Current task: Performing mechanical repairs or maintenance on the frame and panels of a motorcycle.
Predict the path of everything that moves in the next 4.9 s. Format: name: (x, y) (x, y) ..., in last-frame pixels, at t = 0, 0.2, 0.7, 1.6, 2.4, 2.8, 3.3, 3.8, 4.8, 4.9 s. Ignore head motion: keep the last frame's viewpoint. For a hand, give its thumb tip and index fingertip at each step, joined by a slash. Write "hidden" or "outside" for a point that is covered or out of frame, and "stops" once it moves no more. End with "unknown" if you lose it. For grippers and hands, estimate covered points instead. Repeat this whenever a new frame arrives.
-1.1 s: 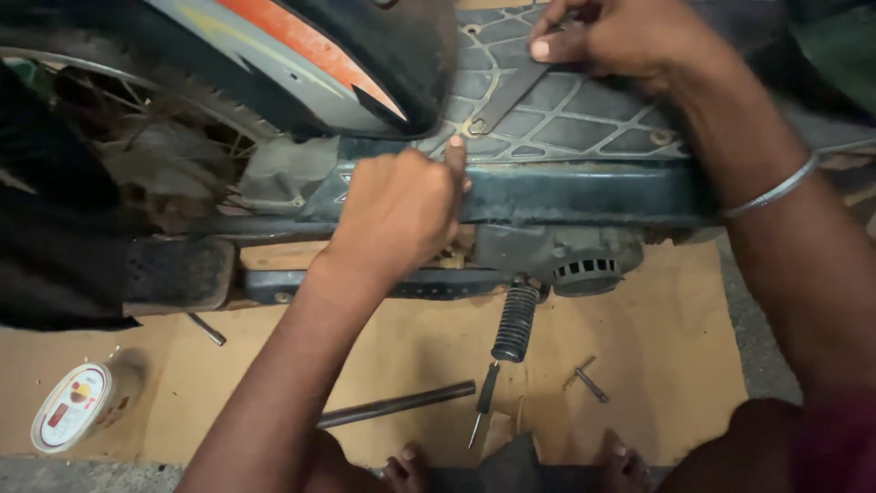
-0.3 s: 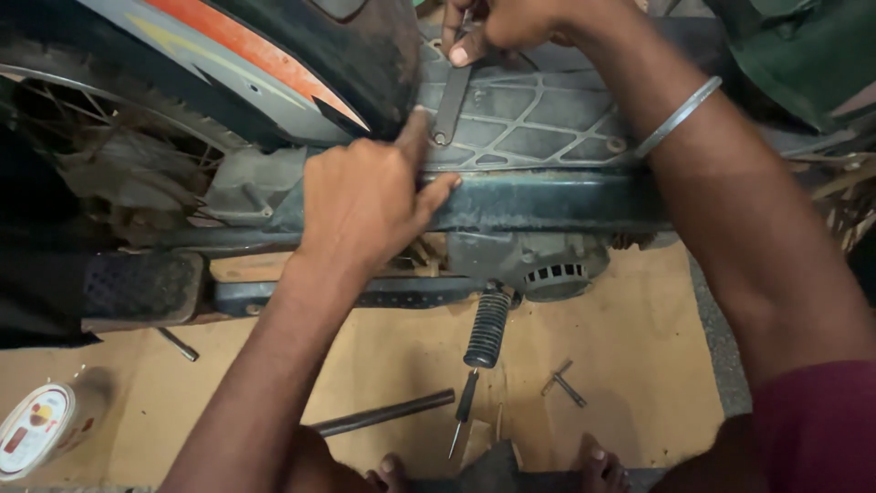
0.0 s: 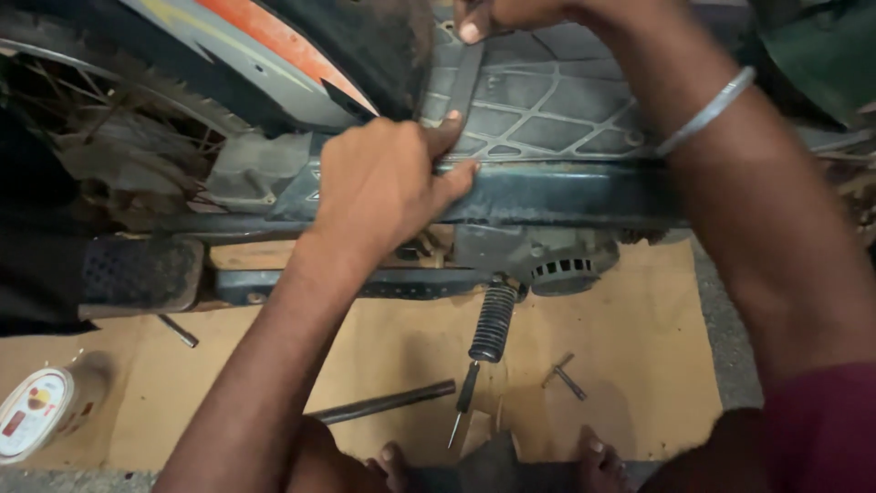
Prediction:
flat metal wrench: (467, 77) (466, 72) (486, 87) (471, 219) (505, 141) (525, 94) (504, 78) (474, 69) (509, 162) (491, 172)
left hand: (472, 168)/(458, 120) (478, 159)/(455, 128) (483, 155)/(448, 139) (490, 136)/(445, 148) (482, 131)/(461, 119) (444, 161)/(429, 166) (463, 157)/(464, 105) (478, 169)/(461, 120) (443, 168)/(441, 139) (451, 147)/(437, 138)

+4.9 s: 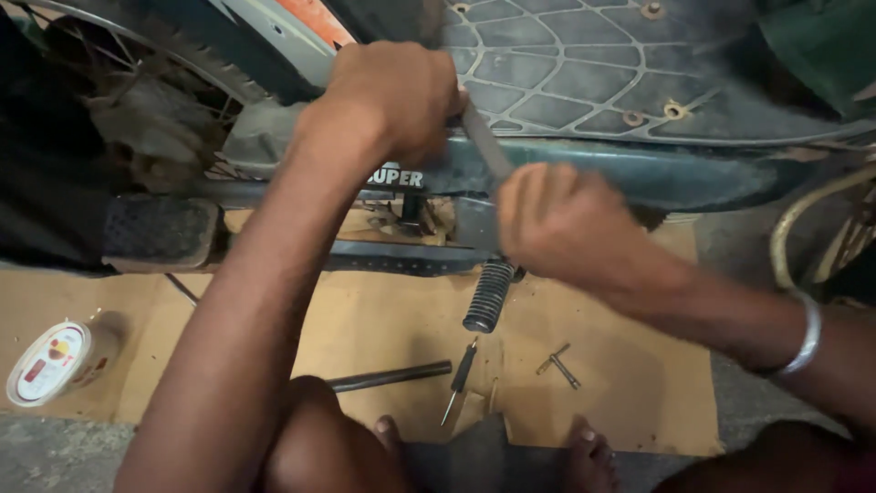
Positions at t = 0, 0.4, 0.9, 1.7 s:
flat metal wrench: (486, 142) hidden hidden (527, 276)
left hand: (448, 117)/(436, 109) (425, 103)/(443, 73) (414, 112)/(421, 93) (455, 134)/(463, 96)
right hand: (554, 188)/(552, 174) (362, 220)/(370, 215) (480, 347)/(530, 335) (553, 268)/(562, 263)

